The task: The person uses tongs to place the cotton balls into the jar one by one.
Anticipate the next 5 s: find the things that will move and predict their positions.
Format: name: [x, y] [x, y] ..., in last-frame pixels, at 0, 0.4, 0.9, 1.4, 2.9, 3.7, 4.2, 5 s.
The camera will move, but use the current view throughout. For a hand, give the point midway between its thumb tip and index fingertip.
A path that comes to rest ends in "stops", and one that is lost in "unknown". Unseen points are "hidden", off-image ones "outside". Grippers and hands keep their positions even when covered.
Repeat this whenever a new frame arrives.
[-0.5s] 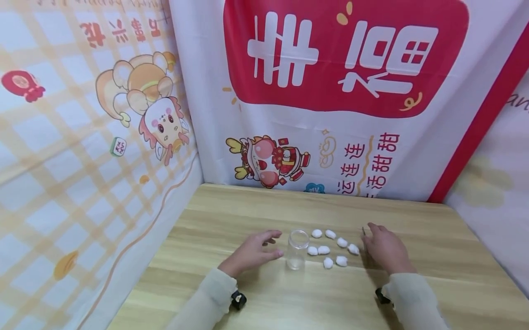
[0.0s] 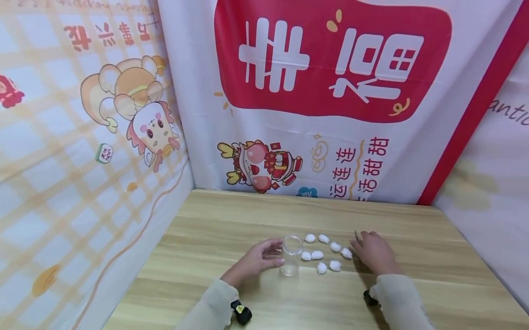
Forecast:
metal tweezers: [359, 243] [359, 242] [360, 244] [363, 248] [362, 217] [363, 215] [361, 216] [361, 218]
right hand: [353, 238] [354, 244] [355, 248] [357, 246] [361, 214] [362, 212] [361, 212] [357, 216]

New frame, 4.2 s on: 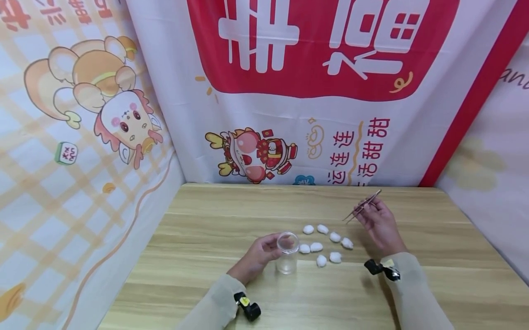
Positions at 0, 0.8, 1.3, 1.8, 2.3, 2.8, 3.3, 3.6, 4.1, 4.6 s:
metal tweezers: [362, 206] [361, 209] [353, 214] [355, 216] [351, 217] [349, 219] [351, 220] [352, 219] [355, 217] [355, 208]
right hand: [361, 202] [358, 206] [350, 211] [351, 213] [347, 214] [345, 215] [346, 216] [347, 216] [351, 212] [353, 206]

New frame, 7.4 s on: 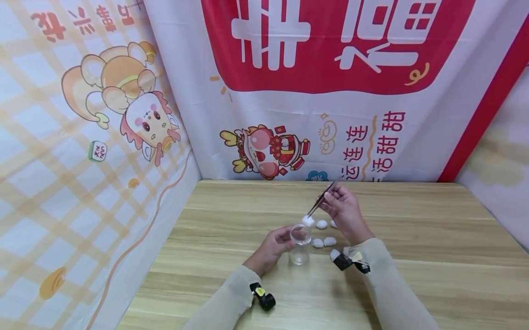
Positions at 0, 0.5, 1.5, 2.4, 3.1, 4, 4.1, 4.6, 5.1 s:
metal tweezers: [322, 199] [316, 203] [315, 204] [336, 205] [349, 206] [366, 210] [368, 210] [376, 213] [378, 216]
white cotton ball: [308, 221] [301, 229] [298, 249] stops
right hand: [322, 192] [313, 198] [313, 197] [335, 197] [346, 198] [364, 203] [366, 204] [372, 208] [375, 211]

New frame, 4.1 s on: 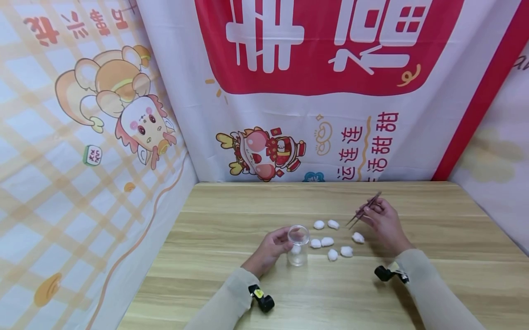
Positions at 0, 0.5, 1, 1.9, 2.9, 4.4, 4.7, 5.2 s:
metal tweezers: [364, 210] [371, 213] [374, 216] [372, 218] [378, 209] [372, 196] [368, 196] [362, 194]
white cotton ball: [358, 237] [358, 237] [358, 237] [359, 241] [363, 230] [354, 217] [349, 217] [344, 214]
right hand: [361, 204] [368, 207] [371, 210] [367, 214] [374, 205] [371, 191] [367, 190] [361, 188]

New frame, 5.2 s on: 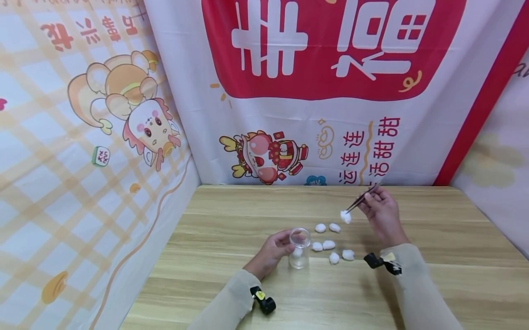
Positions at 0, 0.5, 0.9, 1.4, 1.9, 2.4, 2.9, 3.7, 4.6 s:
metal tweezers: [364, 197] [355, 194] [346, 192] [337, 193] [328, 197] [318, 204] [314, 208] [316, 210] [328, 209]
white cotton ball: [345, 216] [336, 215] [328, 214] [320, 215] [313, 220] [305, 228] [301, 235] [304, 260] [304, 260]
right hand: [363, 191] [353, 190] [344, 187] [335, 187] [326, 190] [316, 196] [311, 201] [314, 201] [327, 200]

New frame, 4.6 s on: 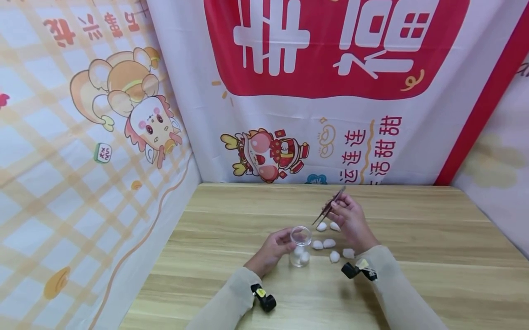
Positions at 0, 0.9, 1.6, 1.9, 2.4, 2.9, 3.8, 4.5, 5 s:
metal tweezers: [329, 207] [346, 209] [358, 209] [361, 208] [358, 210] [357, 210] [352, 214] [352, 216] [348, 214]
right hand: [328, 199] [346, 201] [358, 203] [359, 204] [356, 206] [354, 206] [348, 210] [348, 211] [344, 210]

